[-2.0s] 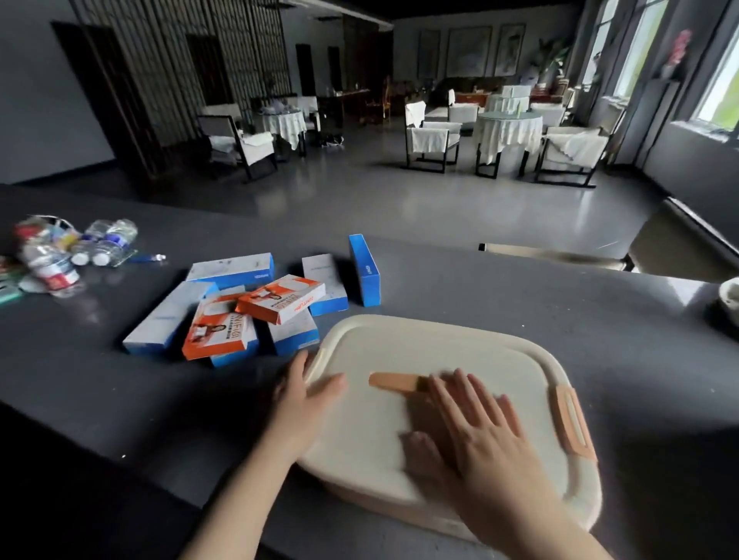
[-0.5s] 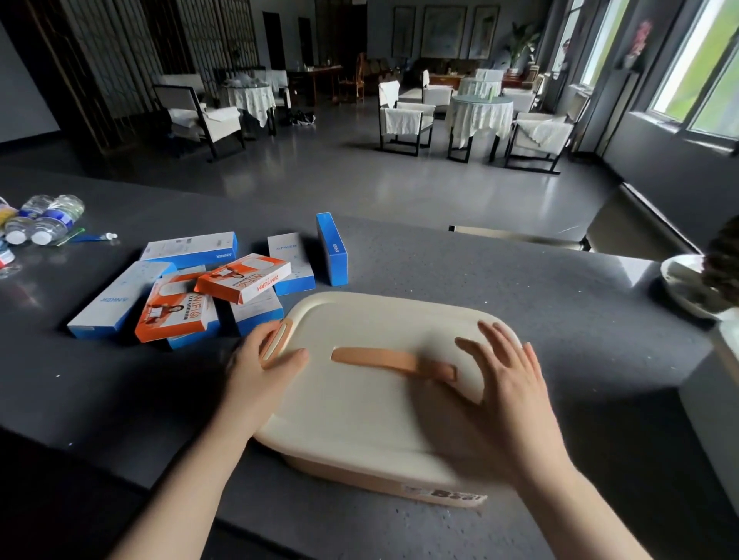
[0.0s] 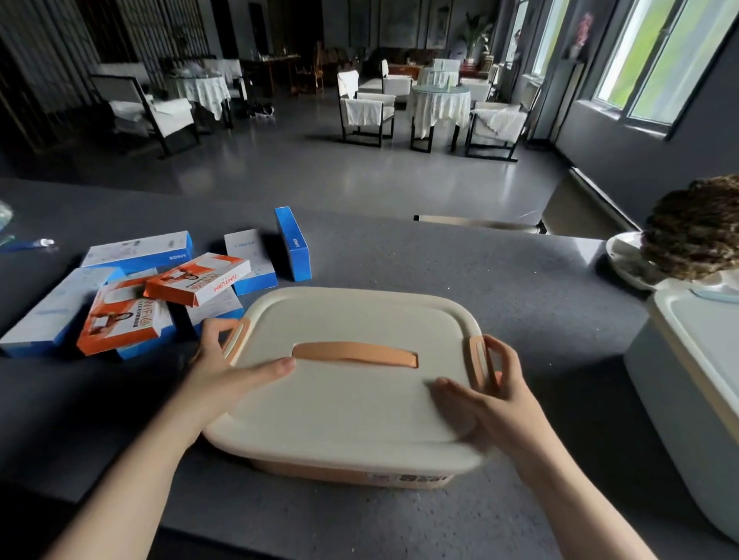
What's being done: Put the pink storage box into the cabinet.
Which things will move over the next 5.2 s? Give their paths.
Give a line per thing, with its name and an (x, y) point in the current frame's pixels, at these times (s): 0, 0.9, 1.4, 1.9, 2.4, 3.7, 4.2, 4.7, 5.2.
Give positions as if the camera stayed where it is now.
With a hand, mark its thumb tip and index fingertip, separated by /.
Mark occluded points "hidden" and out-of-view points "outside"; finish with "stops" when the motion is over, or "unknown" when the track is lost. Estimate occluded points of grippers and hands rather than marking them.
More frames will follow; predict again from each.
pink storage box with cream lid: (352, 381) (244, 379) outside outside hidden hidden hidden hidden hidden
left hand: (293, 361)/(246, 323) (148, 396)/(70, 349) outside unknown
right hand: (434, 383)/(474, 334) (344, 363)/(358, 287) outside outside unknown

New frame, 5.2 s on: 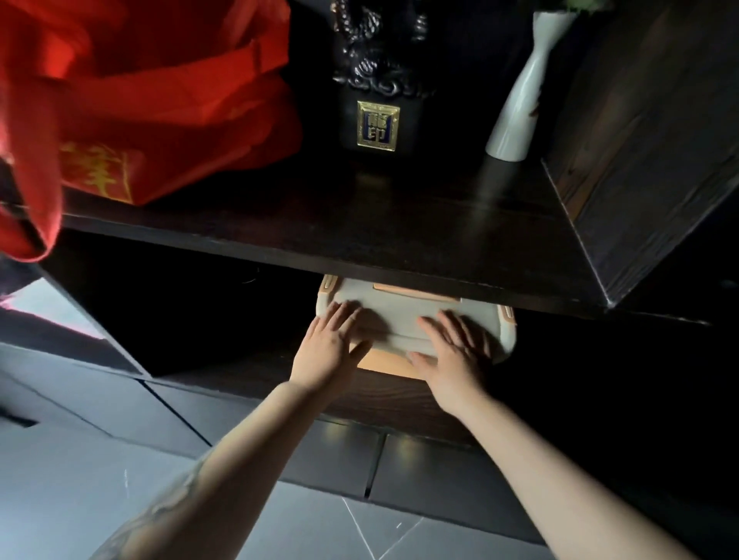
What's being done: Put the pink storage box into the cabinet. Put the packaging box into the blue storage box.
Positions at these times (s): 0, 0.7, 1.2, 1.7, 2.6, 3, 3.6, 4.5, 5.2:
left hand: (373, 338)/(364, 302) outside unknown
right hand: (406, 349)/(419, 311) outside unknown

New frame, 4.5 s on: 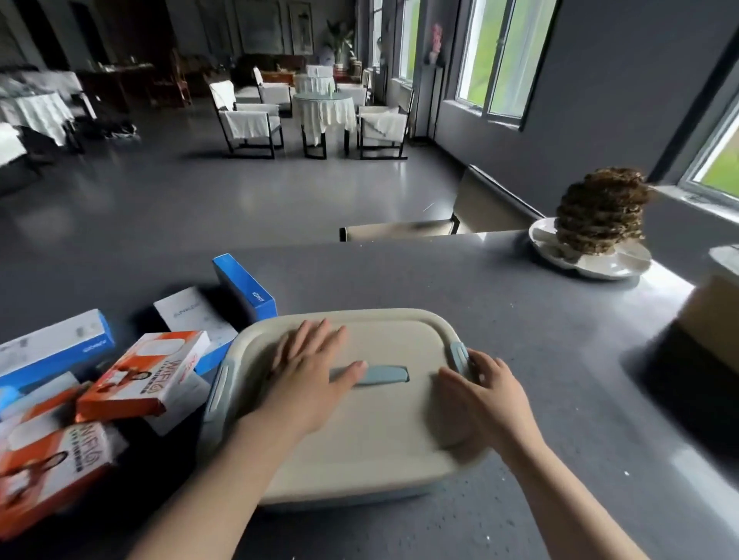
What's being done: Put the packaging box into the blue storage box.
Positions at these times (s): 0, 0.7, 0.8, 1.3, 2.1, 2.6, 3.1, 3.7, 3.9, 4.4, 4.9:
blue storage box: (344, 421) (350, 417) (350, 417) (369, 418) (356, 426) (351, 397) (351, 397) (387, 401) (378, 404) (336, 428) (336, 428)
cream lid with blue handle: (346, 398) (349, 399) (349, 399) (365, 394) (354, 398) (564, 327) (605, 445) (494, 390) stops
orange and white WiFi box: (144, 373) (144, 373) (144, 373) (144, 373) (144, 373) (144, 373) (144, 373) (144, 373) (144, 373) (144, 373) (178, 356)
left hand: (360, 358)/(342, 314) (362, 359)/(354, 319) (363, 356)/(354, 321) (243, 384)/(232, 378) (267, 387)/(246, 353) (466, 300)/(422, 249) (496, 364)/(471, 317) (296, 351)/(255, 325) (269, 384)/(211, 361) (200, 365)/(166, 356) (214, 357)/(176, 323)
right hand: (440, 369)/(453, 353) (481, 370)/(488, 393) (480, 359)/(471, 346) (340, 396)/(330, 370) (338, 381)/(343, 354) (534, 295)/(547, 289) (580, 405)/(595, 415) (429, 330)/(441, 307) (414, 338)/(424, 312) (369, 333)/(388, 303) (250, 277)/(270, 271)

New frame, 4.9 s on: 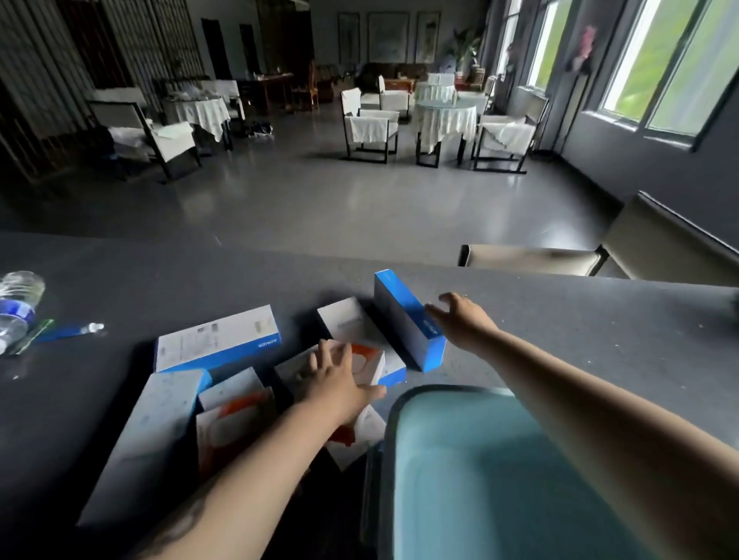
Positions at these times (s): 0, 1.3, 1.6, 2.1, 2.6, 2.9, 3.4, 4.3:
white and blue Anker box: (408, 319) (528, 484) (510, 522) outside outside outside outside (518, 507)
orange and white WiFi box: (346, 375) (373, 346) (444, 393) (552, 497) (517, 499) (519, 501) (539, 525) outside
left hand: (384, 386)/(345, 338) (398, 331)/(357, 273) (460, 375)/(416, 299) (537, 524)/(563, 416) (495, 529)/(517, 451) (490, 531)/(516, 448) (474, 551)/(489, 439) (523, 527)/(545, 459)
right hand: (427, 305)/(440, 299) (560, 529)/(518, 430) (506, 537)/(466, 445) (616, 362)/(601, 363) (583, 379)/(580, 387) (581, 378)/(578, 387) (513, 522)/(492, 444) (660, 523)/(652, 458)

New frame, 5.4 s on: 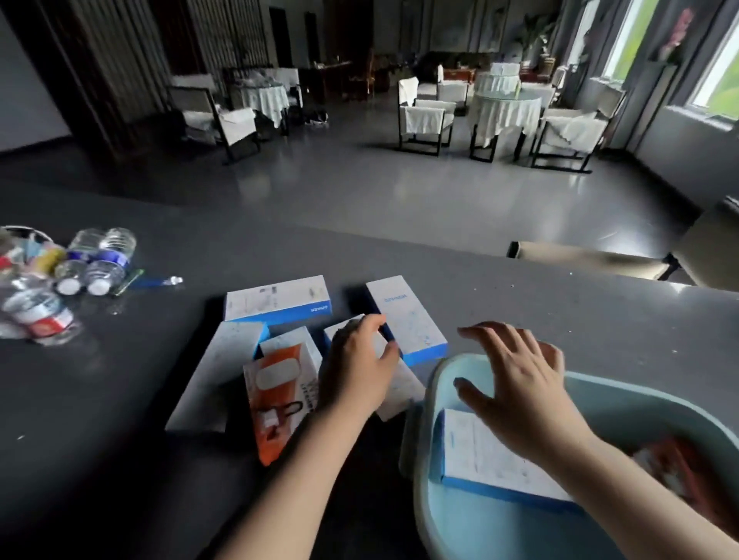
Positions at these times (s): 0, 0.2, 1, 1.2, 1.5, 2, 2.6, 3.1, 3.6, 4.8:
white and blue Anker box: (406, 319) (406, 319) (402, 320) (418, 290) (495, 287) (521, 445) (525, 477) stops
white and blue Anker box: (379, 369) (379, 369) (352, 328) (353, 332) (377, 295) (451, 293) (563, 430) (534, 425) stops
orange and white WiFi box: (283, 398) (283, 398) (283, 398) (283, 398) (283, 398) (283, 398) (283, 398) (283, 398) (283, 398) (329, 319)
left hand: (391, 338)/(385, 312) (379, 338)/(355, 312) (383, 306)/(348, 285) (382, 319)/(349, 289) (403, 281)/(381, 241) (479, 288)/(430, 204) (558, 474)/(636, 401) (570, 467)/(603, 422) (584, 416)/(581, 363) (249, 355)/(223, 320)
right hand: (458, 381)/(459, 335) (407, 325)/(417, 294) (382, 330)/(405, 292) (395, 289)/(422, 271) (503, 319)/(495, 246) (548, 490)/(499, 398) (703, 404)/(720, 378) (680, 407)/(705, 372) (662, 433)/(684, 387) (327, 306)/(338, 283)

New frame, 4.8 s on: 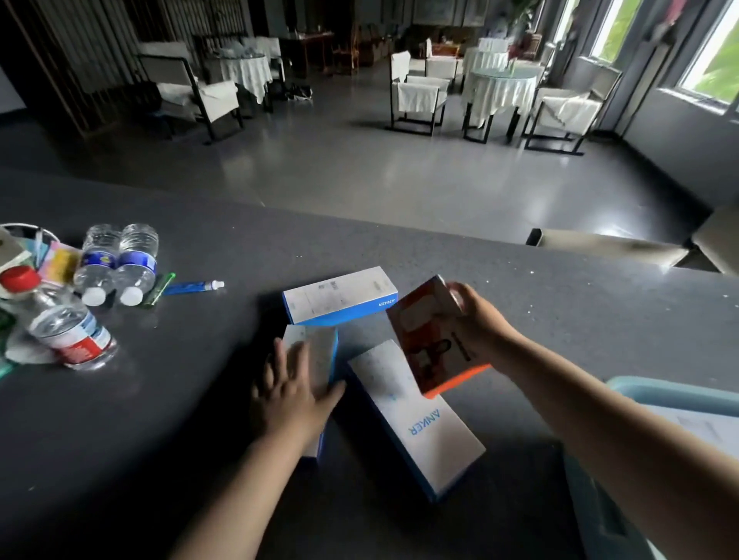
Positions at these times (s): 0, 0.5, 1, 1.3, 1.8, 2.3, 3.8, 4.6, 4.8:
white and blue Anker box: (416, 418) (416, 418) (442, 387) outside outside outside hidden hidden hidden
white and blue Anker box: (305, 387) (302, 389) (307, 383) (509, 372) outside outside outside outside outside
orange and white WiFi box: (439, 336) (462, 362) (462, 362) (462, 362) (462, 362) (462, 362) (462, 362) (462, 362) (452, 365)
left hand: (338, 377)/(300, 336) (340, 370)/(302, 328) (328, 365)/(303, 324) (515, 354)/(484, 277) outside outside outside (406, 333)/(385, 304) (366, 307)/(340, 273)
right hand: (433, 321)/(437, 292) (362, 386)/(380, 322) (400, 378)/(409, 318) (729, 429)/(704, 316) outside outside outside (539, 360)/(524, 320) (409, 343)/(443, 296)

